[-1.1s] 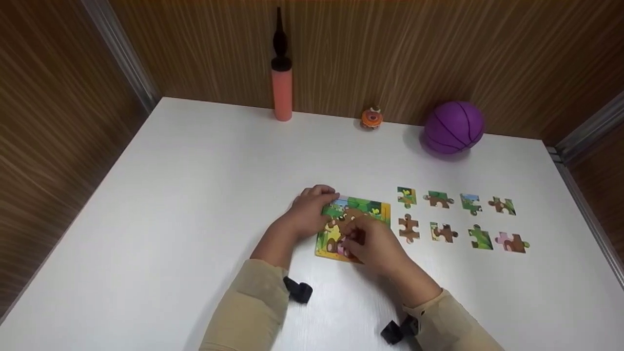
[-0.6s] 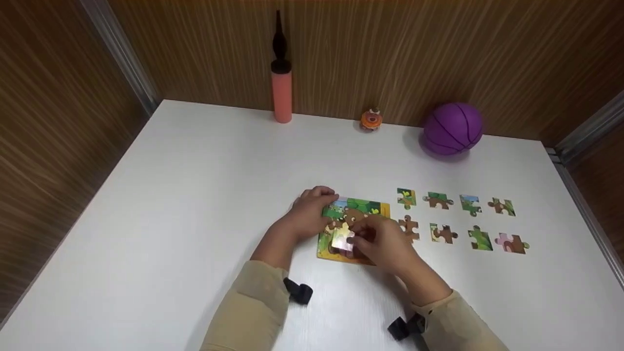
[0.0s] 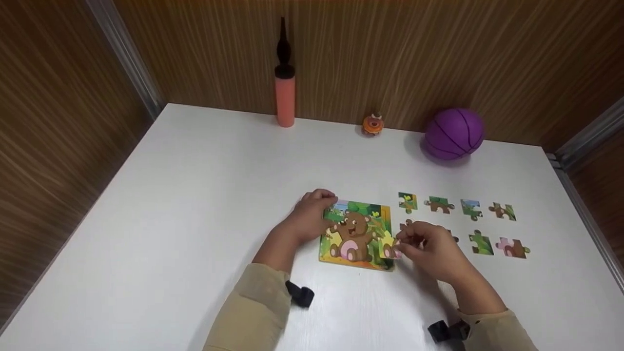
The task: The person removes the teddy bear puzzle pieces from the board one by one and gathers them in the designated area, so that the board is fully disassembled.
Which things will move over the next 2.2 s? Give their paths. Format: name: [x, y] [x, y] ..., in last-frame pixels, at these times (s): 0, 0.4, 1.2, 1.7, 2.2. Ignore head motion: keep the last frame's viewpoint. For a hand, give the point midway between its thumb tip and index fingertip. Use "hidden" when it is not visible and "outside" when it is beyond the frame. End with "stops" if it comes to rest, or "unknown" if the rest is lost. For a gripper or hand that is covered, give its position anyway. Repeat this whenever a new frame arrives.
yellow corner puzzle piece with bear foot: [389, 247] [406, 260] [416, 273] stops
right hand: [403, 242] [420, 254] [428, 266] stops

